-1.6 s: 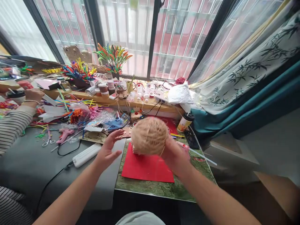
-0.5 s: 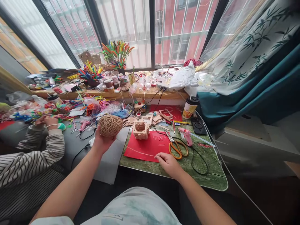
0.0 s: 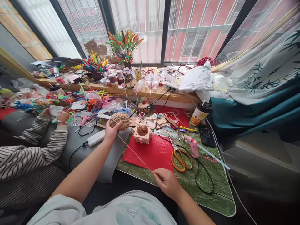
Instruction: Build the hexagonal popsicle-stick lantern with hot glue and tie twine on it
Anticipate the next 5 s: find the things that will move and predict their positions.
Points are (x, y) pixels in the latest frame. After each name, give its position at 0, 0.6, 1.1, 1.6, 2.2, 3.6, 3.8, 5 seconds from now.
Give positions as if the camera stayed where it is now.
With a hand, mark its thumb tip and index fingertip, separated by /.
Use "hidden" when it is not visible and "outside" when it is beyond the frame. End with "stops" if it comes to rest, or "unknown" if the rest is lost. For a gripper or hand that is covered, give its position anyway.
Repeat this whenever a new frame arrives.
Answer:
ball of jute twine: (120, 121) (125, 125) (128, 120) (130, 121) (119, 131) (122, 129) stops
popsicle-stick lantern: (142, 134) (142, 134) (142, 134) (142, 134) (142, 134) (145, 128) (148, 125) hidden
left hand: (122, 121)/(115, 118) (128, 132)/(121, 121) (130, 124)/(134, 121) (132, 117)/(134, 119) (123, 132)/(124, 122) (140, 130)/(146, 117) (142, 126)/(145, 114) unknown
right hand: (155, 175)/(152, 177) (154, 172)/(156, 180) (153, 159)/(154, 165) (153, 160)/(154, 164) (155, 162)/(156, 166) (162, 147)/(163, 145) (160, 148)/(161, 143) (165, 136)/(166, 132)

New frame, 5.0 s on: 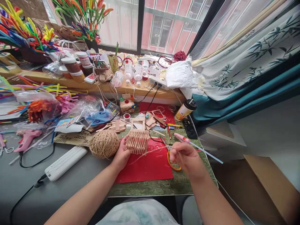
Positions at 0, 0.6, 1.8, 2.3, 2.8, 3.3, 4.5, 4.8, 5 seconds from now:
popsicle-stick lantern: hidden (137, 143) (142, 145) (141, 150) (142, 152) (140, 147) (141, 142) stops
right hand: (175, 153)/(176, 148) (169, 137)/(166, 139) (155, 150)/(153, 144) (153, 152)/(152, 149) (151, 153)/(151, 151) (153, 152)/(152, 153) (160, 156)/(156, 157) (155, 160)/(149, 158) (152, 161)/(147, 159)

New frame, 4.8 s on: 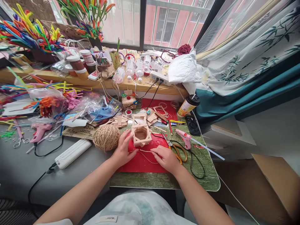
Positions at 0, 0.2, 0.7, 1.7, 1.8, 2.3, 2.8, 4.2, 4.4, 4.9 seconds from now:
left hand: (135, 147)/(135, 135) (134, 151)/(135, 143) (135, 146)/(136, 146) (138, 146)/(136, 132) (139, 146)/(137, 133) (141, 150)/(143, 144) (134, 143)/(133, 141) (141, 148)/(142, 145) (140, 146)/(141, 145) (140, 145)/(142, 145)
right hand: (154, 153)/(148, 152) (151, 154)/(146, 153) (150, 147)/(147, 147) (149, 144)/(150, 135) (150, 144)/(150, 136) (151, 146)/(152, 141) (150, 144)/(150, 139) (150, 145)/(148, 146) (149, 144)/(147, 145) (152, 146)/(150, 146)

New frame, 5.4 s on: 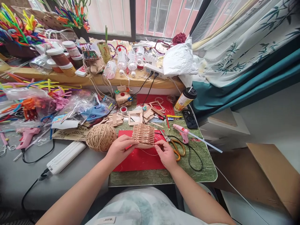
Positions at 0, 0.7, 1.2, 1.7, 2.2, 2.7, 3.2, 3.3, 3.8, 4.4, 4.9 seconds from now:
popsicle-stick lantern: (143, 136) (140, 135) (137, 134) (135, 135) (136, 135) (136, 135) (143, 135) stops
left hand: (136, 145)/(139, 144) (128, 144)/(132, 143) (136, 147)/(140, 143) (134, 144)/(136, 144) (134, 144)/(136, 145) (133, 142)/(135, 143) (132, 143)/(133, 143) (132, 143)/(133, 144) stops
right hand: (156, 145)/(155, 146) (148, 148)/(148, 148) (145, 147)/(143, 148) (148, 148)/(147, 149) (146, 147)/(145, 148) (145, 148)/(144, 148) (154, 145)/(154, 144) (154, 145)/(154, 145) (151, 145)/(151, 146) (153, 147)/(152, 147) (152, 148)/(151, 147)

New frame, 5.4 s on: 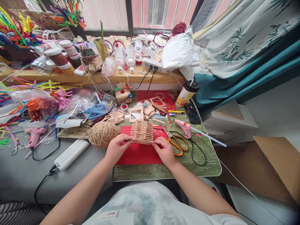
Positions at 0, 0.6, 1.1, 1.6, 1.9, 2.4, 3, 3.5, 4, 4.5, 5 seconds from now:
left hand: (131, 141)/(133, 140) (131, 142)/(133, 141) (132, 142)/(133, 142) (133, 142)/(134, 140) (134, 142)/(135, 142) (133, 141)/(138, 141) (135, 144)/(137, 145) (135, 145)/(136, 146) (128, 142)/(131, 140) (129, 136)/(131, 136) (130, 136)/(131, 137)
right hand: (153, 144)/(152, 143) (153, 144)/(152, 144) (153, 144)/(152, 144) (153, 144)/(153, 142) (153, 143)/(153, 143) (150, 135)/(150, 132) (150, 140)/(150, 132) (153, 140)/(154, 135) (158, 143)/(157, 145) (156, 138)/(157, 141) (154, 139)/(155, 140)

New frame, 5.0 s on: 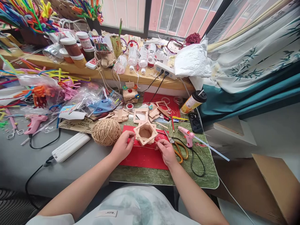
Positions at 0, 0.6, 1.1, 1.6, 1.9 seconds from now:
left hand: (134, 137)/(135, 138) (146, 166)/(150, 167) (134, 136)/(134, 136) (136, 131)/(134, 123) (138, 131)/(140, 126)
right hand: (158, 143)/(157, 144) (151, 164)/(146, 149) (165, 142)/(162, 147) (160, 135)/(155, 136) (158, 131)/(153, 131)

